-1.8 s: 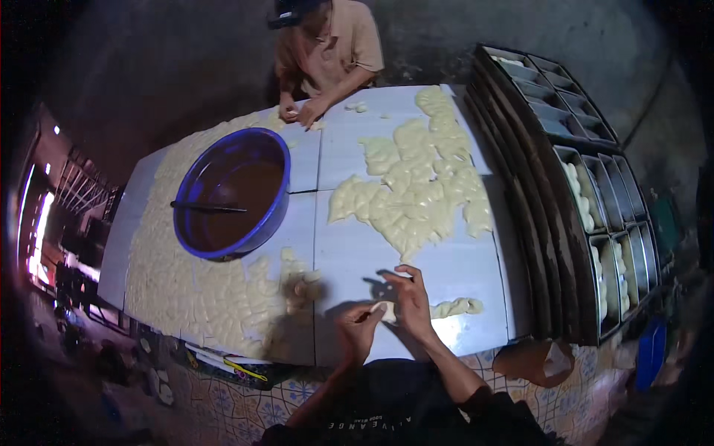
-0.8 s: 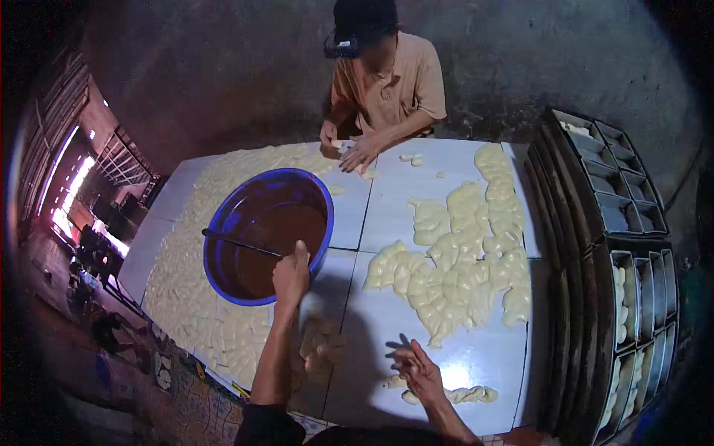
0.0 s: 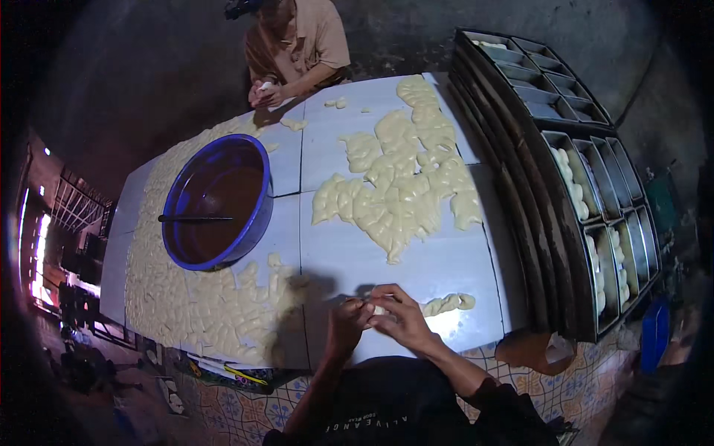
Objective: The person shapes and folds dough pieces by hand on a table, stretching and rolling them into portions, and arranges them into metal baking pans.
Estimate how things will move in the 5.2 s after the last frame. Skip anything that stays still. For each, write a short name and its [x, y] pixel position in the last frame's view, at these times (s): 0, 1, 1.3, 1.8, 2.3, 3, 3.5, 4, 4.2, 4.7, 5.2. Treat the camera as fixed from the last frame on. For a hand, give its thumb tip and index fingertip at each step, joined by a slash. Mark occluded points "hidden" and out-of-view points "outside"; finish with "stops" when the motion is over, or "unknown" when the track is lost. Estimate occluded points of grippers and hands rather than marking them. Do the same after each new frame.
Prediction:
small folded dough piece: hidden [362, 305] [355, 305] [337, 311] [318, 317] [316, 302] [283, 244] [307, 273] [315, 283] [344, 312] [345, 331]
left hand: [371, 305]/[373, 304] [314, 326]/[313, 319] [319, 320]/[322, 315] [311, 317]/[309, 307] [316, 311]/[317, 296] [310, 304]/[308, 299] [227, 248]/[274, 232] [247, 203]/[255, 221] [284, 264]/[306, 261] [338, 318]/[340, 307] [349, 332]/[345, 326]
right hand: [374, 314]/[368, 300] [385, 305]/[376, 286] [357, 309]/[357, 303] [353, 305]/[346, 289] [322, 329]/[314, 298] [325, 293]/[322, 293] [327, 276]/[312, 257] [327, 274]/[327, 259] [328, 275]/[317, 280] [346, 308]/[343, 300] [348, 326]/[343, 307]

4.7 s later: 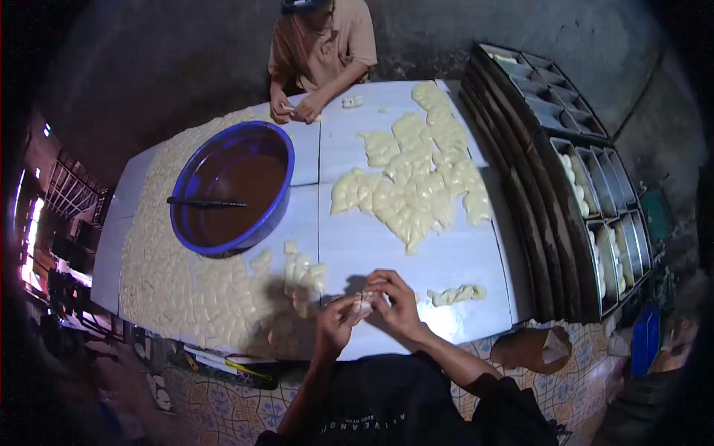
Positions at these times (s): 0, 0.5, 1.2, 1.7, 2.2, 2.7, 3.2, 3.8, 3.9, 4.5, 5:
small folded dough piece: [364, 301] [364, 321] [384, 303] stops
small pale dough piece: hidden hidden hidden [439, 294] [383, 290] [252, 220] [353, 262] [386, 291] [386, 293] [386, 306] [381, 305]
left hand: [360, 306]/[361, 295] [368, 321]/[364, 315] [385, 316]/[385, 290] [427, 300]/[429, 286] [342, 285]/[376, 284] [240, 179]/[251, 202] [305, 238]/[349, 247] [377, 292]/[380, 288] [378, 295]/[381, 294] [369, 315]/[359, 287] [368, 305]/[361, 293]
right hand: [370, 294]/[367, 287] [368, 315]/[363, 296] [476, 300]/[474, 282] [443, 295]/[450, 274] [366, 302]/[368, 255] [373, 277]/[369, 250] [369, 265]/[356, 265] [386, 291]/[383, 277] [386, 297]/[382, 286] [388, 309]/[381, 292] [388, 305]/[383, 284]

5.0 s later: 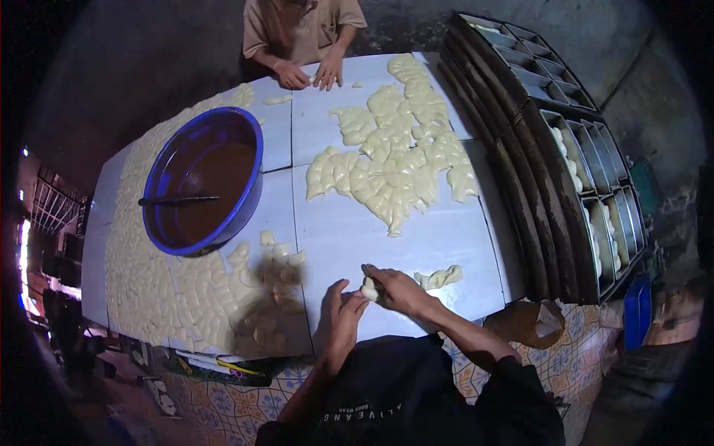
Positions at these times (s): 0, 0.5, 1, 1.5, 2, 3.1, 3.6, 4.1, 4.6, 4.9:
small folded dough piece: [371, 290] [371, 290] [372, 277] [346, 299] [340, 295] [349, 308] [345, 302] [357, 318] [368, 292] [368, 292]
small pale dough piece: [369, 291] [371, 291] [370, 290] [370, 290] [370, 290] [370, 290] [370, 290] [370, 290] [376, 275] [370, 281]
left hand: [355, 292]/[347, 279] [353, 293]/[345, 283] [344, 302]/[345, 292] [336, 295]/[341, 284] [336, 301]/[333, 286] [336, 306]/[344, 303] [340, 299]/[340, 298] [352, 321]/[338, 280] [347, 301]/[347, 288] [350, 295]/[351, 284]
right hand: [376, 291]/[369, 268] [385, 305]/[387, 270] [376, 272]/[373, 268] [354, 310]/[352, 284] [351, 294]/[350, 288] [350, 297]/[355, 287] [347, 304]/[345, 294] [359, 318]/[352, 292] [388, 278]/[382, 257] [378, 282]/[369, 264]

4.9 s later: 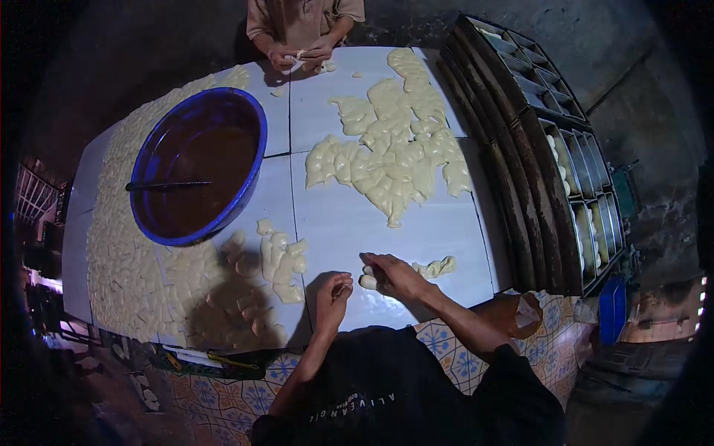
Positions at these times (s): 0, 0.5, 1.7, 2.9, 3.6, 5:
small folded dough piece: [367, 282] [371, 280] [583, 251] hidden hidden hidden
twisted dough strip: [436, 268] [436, 268] [436, 268] [436, 268] [508, 273] [448, 252]
small oval dough piece: hidden hidden hidden hidden [419, 261] [329, 278]
left hand: [349, 284]/[349, 274] [368, 291]/[369, 246] [328, 272]/[320, 257] [342, 315]/[338, 306] [417, 265]/[417, 264] [320, 277]/[319, 263]
right hand: [377, 272]/[368, 253] [388, 286]/[386, 260] [574, 254]/[585, 218] [582, 237]/[583, 217] [528, 263]/[522, 254] [330, 280]/[319, 265]

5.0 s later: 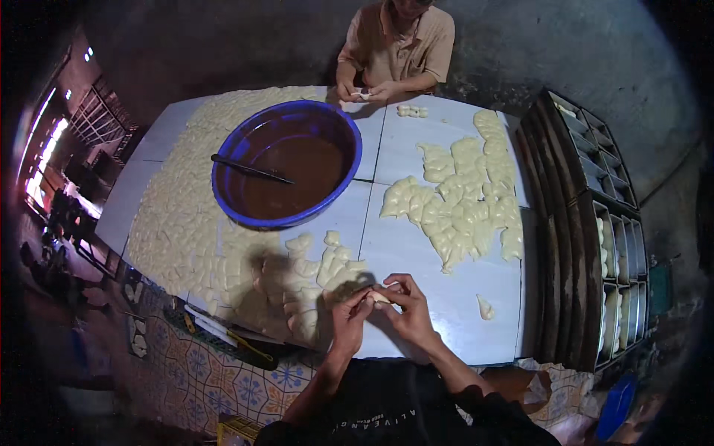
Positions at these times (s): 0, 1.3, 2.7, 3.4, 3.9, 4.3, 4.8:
twisted dough strip: [485, 308] [485, 308] [485, 308] [442, 313] [430, 317] [415, 296] [376, 253]
small oval dough piece: [379, 299] [359, 240] [429, 301] [433, 305] stops
left hand: [372, 295]/[374, 284] [343, 202]/[363, 217] [406, 310]/[398, 289] [429, 317]/[431, 299] [415, 301]/[429, 297] [410, 308]/[423, 301] [364, 259]/[377, 257]
right hand: [380, 300]/[376, 284] [403, 275]/[397, 259] [441, 309]/[453, 288] [446, 314]/[447, 298] [410, 318]/[417, 295] [476, 305]/[498, 292] [465, 299]/[480, 284]

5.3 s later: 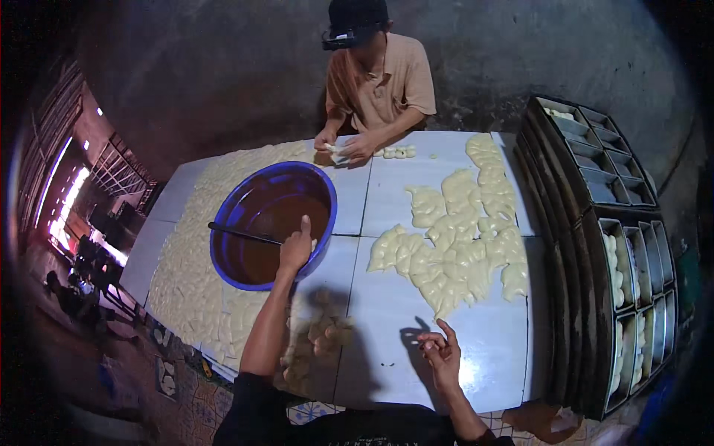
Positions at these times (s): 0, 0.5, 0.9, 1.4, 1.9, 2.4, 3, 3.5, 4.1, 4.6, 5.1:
twisted dough strip: [311, 244] [398, 339] [413, 369] [418, 399] [437, 358] stops
stretchy dough portion: hidden hidden hidden [515, 284] [515, 284] [516, 283] [537, 391] [493, 398] [521, 426] [571, 428] hidden
left hand: [305, 212]/[304, 238] [390, 345]/[391, 333] [405, 368]/[407, 363] [411, 390]/[418, 379] [415, 359]/[417, 350] [385, 338]/[388, 334] [396, 355]/[398, 350] [486, 359]/[494, 367] [478, 361]/[480, 367] [456, 385]/[454, 378] [454, 385]/[449, 379]
right hand: [425, 339]/[439, 316] [402, 351]/[407, 335] [415, 363]/[416, 353] [414, 394]/[403, 379] [457, 352]/[451, 339] [517, 290]/[522, 282] [523, 400]/[532, 399] [493, 398]/[495, 396] [501, 424]/[501, 423] [574, 431]/[560, 431] unknown

